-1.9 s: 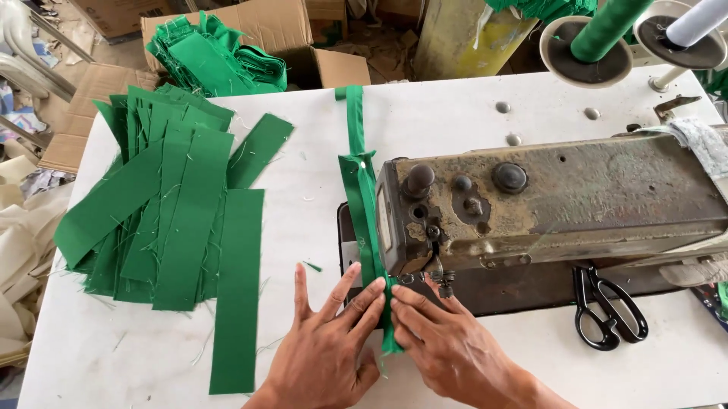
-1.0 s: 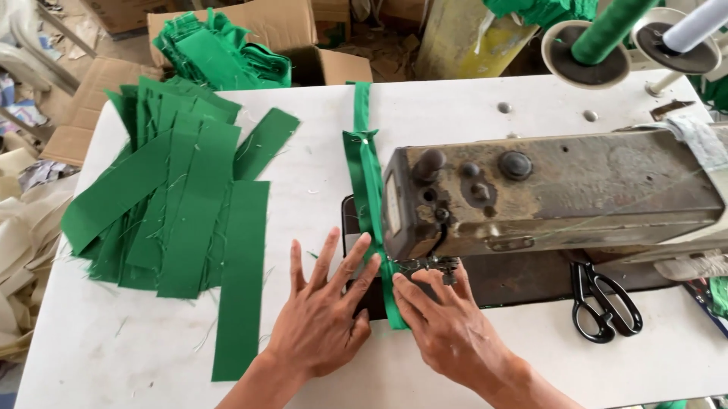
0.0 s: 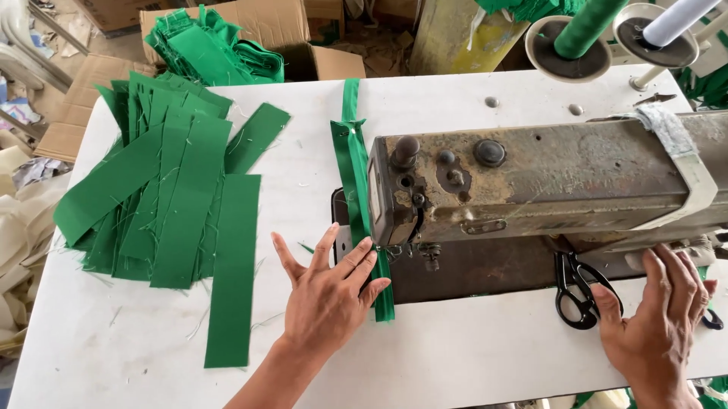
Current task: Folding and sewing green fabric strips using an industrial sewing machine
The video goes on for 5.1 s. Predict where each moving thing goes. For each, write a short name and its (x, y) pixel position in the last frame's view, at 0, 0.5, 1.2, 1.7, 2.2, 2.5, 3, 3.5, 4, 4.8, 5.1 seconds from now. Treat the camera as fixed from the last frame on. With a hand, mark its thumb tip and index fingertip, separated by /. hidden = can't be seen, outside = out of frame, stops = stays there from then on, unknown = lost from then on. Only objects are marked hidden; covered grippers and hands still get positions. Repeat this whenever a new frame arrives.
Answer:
green fabric strip with zipper attached: (359, 214) (360, 213) (384, 272) (385, 275) (384, 272) (380, 276) (382, 270) (380, 264) (380, 259) (347, 150) (351, 155)
left hand: (387, 280)/(375, 257) (389, 280)/(375, 258) (389, 292)/(376, 269) (386, 295)/(375, 271) (383, 292)/(373, 270) (383, 307)/(373, 281) (380, 288)/(370, 263) (383, 278)/(369, 253) (353, 247)/(338, 270) (356, 205)/(361, 176) (378, 262)/(355, 238)
right hand: (596, 288)/(649, 254) (594, 290)/(654, 253) (586, 291)/(623, 263) (593, 292)/(650, 254) (584, 291)/(621, 264) (587, 291)/(634, 260) (593, 292)/(649, 255) (597, 296)/(647, 262) (369, 367)/(381, 292) (367, 371)/(390, 300) (431, 377)/(441, 331)

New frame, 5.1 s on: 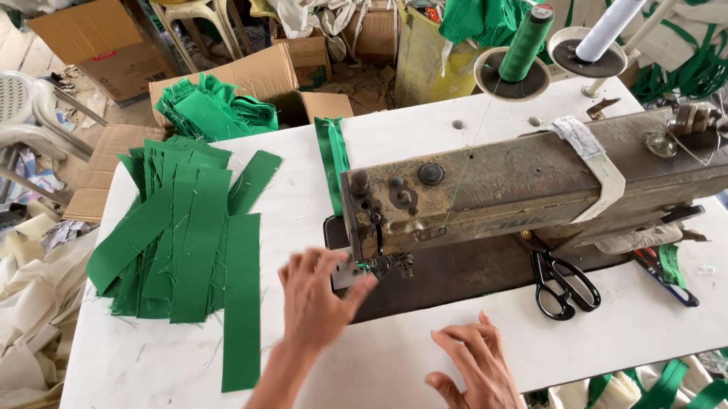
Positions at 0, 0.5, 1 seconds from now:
left hand: (369, 275)/(348, 256) (384, 377)/(377, 387) (351, 282)/(355, 288)
right hand: (427, 375)/(435, 333) (509, 360)/(517, 325) (554, 303)/(552, 264)

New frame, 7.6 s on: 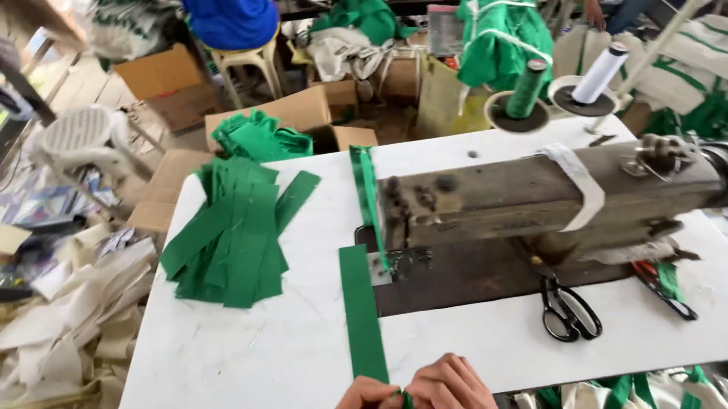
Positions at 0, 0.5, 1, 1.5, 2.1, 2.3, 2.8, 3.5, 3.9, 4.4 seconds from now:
green fabric strip: (363, 318) (321, 339) (354, 366) (361, 367) (364, 369) (365, 369) (364, 370) (365, 371) (366, 369) (363, 375)
green zipper: (406, 400) (348, 393) (367, 394) (365, 398) (371, 404) (374, 400) (371, 406) (375, 406) (378, 403) outside
left hand: (385, 389)/(388, 391) (339, 337)/(334, 331) (377, 392)/(364, 349) (350, 338)/(353, 314) (363, 343)/(355, 340) (360, 337)/(353, 340) (356, 333)/(348, 337) (360, 330)/(350, 321) (356, 331)/(355, 320) (357, 333)/(356, 332)
right hand: (408, 385)/(411, 389) (347, 326)/(350, 329) (371, 355)/(371, 359) (367, 332)/(365, 334) (370, 333)/(375, 340) (371, 330)/(383, 339) (370, 320)/(389, 331) (368, 328)/(376, 310) (371, 328)/(374, 311) (372, 329)/(368, 316)

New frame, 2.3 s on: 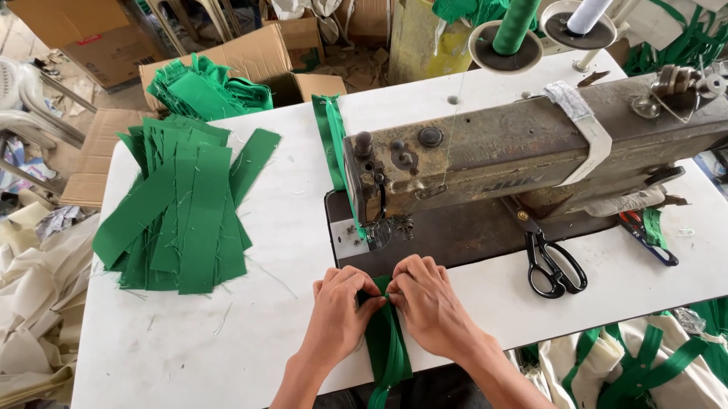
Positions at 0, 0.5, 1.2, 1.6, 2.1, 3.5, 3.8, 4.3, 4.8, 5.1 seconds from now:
green fabric strip: (386, 333) (383, 332) (384, 333) (386, 332) (382, 336) (382, 342) (379, 344) (378, 345) (385, 341) (385, 349)
green zipper: (394, 364) (390, 367) (393, 366) (396, 364) (386, 374) (394, 369) (393, 375) (391, 385) (400, 372) (402, 382)
left hand: (379, 298)/(372, 301) (375, 292)/(367, 297) (378, 289)/(368, 279) (375, 291)/(374, 279) (376, 293)/(375, 292) (372, 293)/(376, 284) (369, 298)/(376, 283) (379, 296)/(374, 284) (374, 294)/(378, 285) (380, 297)/(389, 295)
right hand: (392, 292)/(405, 301) (391, 280)/(410, 292) (387, 288)/(396, 269) (391, 289)/(394, 271) (392, 289)/(388, 276) (397, 296)/(399, 289) (397, 342)/(395, 343) (400, 366)/(394, 356) (396, 316)/(392, 301) (396, 320)/(393, 300)

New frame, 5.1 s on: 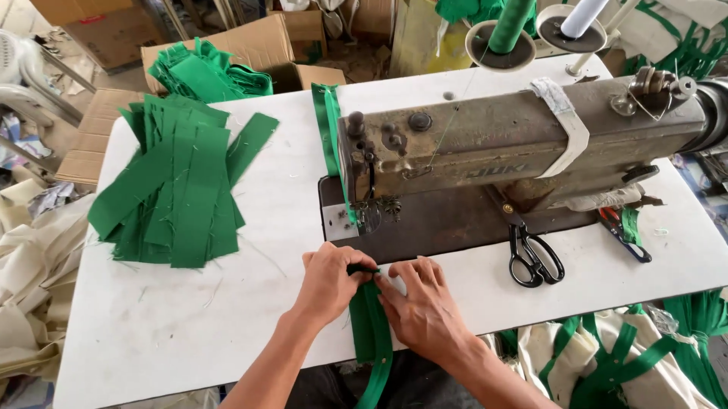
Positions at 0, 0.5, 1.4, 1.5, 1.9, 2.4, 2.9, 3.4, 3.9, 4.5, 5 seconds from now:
green fabric strip: (367, 318) (367, 315) (369, 315) (367, 314) (363, 310) (364, 299) (365, 302) (365, 304) (364, 300) stops
green zipper: (382, 350) (383, 344) (387, 344) (383, 340) (377, 334) (374, 313) (374, 315) (374, 317) (374, 313) (374, 308) (373, 304)
left hand: (366, 272)/(375, 270) (367, 274)/(374, 270) (367, 290)/(372, 277) (365, 287)/(369, 269) (360, 285)/(368, 265) (349, 263)/(361, 238) (353, 268)/(360, 240) (352, 264)/(361, 241) (348, 263)/(359, 239) (347, 273)/(358, 239) (351, 267)/(358, 230)
right hand: (380, 292)/(378, 273) (378, 295)/(380, 281) (379, 297)/(378, 271) (376, 292)/(376, 265) (372, 293)/(376, 266) (368, 262)/(369, 240) (368, 260)/(376, 228) (371, 269)/(368, 244) (370, 272)/(366, 246) (369, 272)/(364, 242) (368, 263)/(362, 233)

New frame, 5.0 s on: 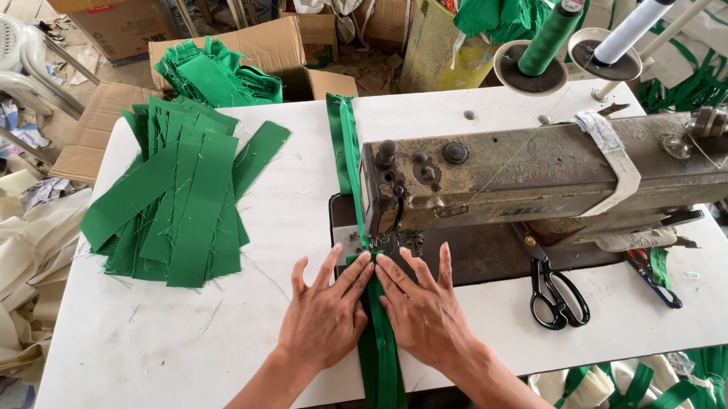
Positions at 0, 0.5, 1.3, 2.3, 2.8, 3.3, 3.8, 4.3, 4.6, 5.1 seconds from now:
green fabric strip: (379, 339) (377, 333) (377, 328) (379, 325) (377, 323) (380, 322) (379, 331) stops
left hand: (363, 303)/(372, 263) (361, 292)/(371, 254) (357, 288)/(370, 252) (361, 287)/(375, 259) (360, 286)/(375, 258) (361, 288)/(376, 256) (364, 303)/(380, 267) (365, 301)/(379, 264) (364, 298)/(380, 264) (362, 290)/(378, 257)
right hand: (381, 299)/(376, 266) (380, 289)/(376, 256) (380, 285)/(377, 254) (572, 278)/(615, 247) (566, 278)/(616, 248) (565, 281)/(599, 254) (562, 284)/(611, 250) (563, 284)/(598, 254) (563, 284)/(614, 249) (570, 280)/(623, 246)

